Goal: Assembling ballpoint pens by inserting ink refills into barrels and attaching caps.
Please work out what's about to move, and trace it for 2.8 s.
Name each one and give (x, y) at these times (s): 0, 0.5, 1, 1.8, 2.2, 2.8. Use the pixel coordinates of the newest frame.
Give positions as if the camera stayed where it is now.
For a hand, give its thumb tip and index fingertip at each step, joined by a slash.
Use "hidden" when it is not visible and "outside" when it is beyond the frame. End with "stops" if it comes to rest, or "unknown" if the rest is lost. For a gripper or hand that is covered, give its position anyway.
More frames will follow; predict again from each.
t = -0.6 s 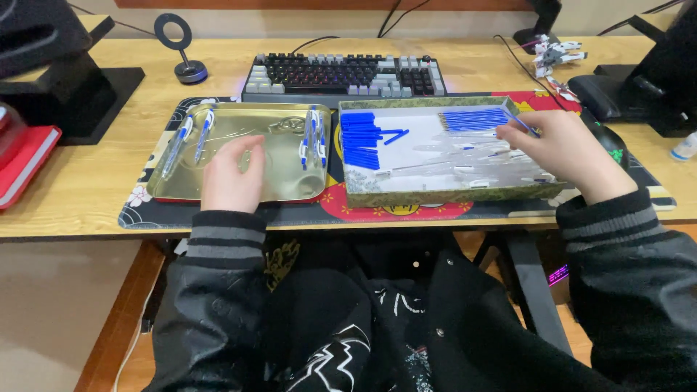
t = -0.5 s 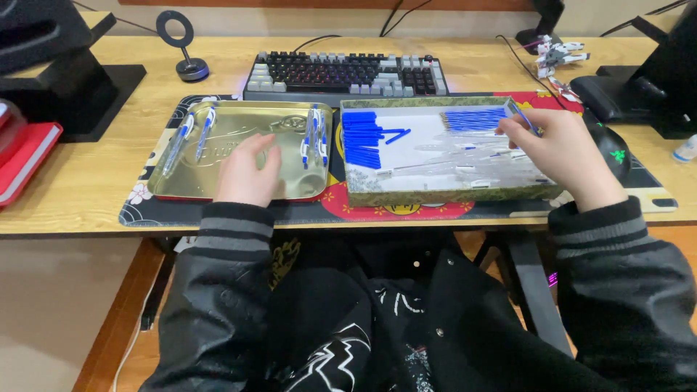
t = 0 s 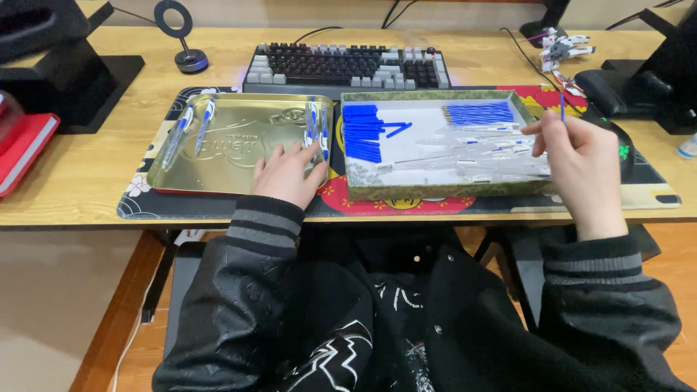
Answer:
blue ink refill: (563, 109) (598, 115) (600, 120) (605, 123) stops
clear ballpoint pen with blue and white clip: (308, 131) (309, 126) (295, 137) (271, 126) (272, 116) (265, 144)
left hand: (328, 162)/(318, 148) (326, 149)/(309, 129) (306, 152)/(292, 148) (264, 131)/(263, 123) (261, 123)/(234, 100) (241, 116)/(259, 116)
right hand: (547, 115)/(534, 156) (593, 117)/(594, 121) (598, 125)/(599, 122) (599, 125)/(605, 117) (601, 126)/(607, 113) (603, 126)/(612, 112)

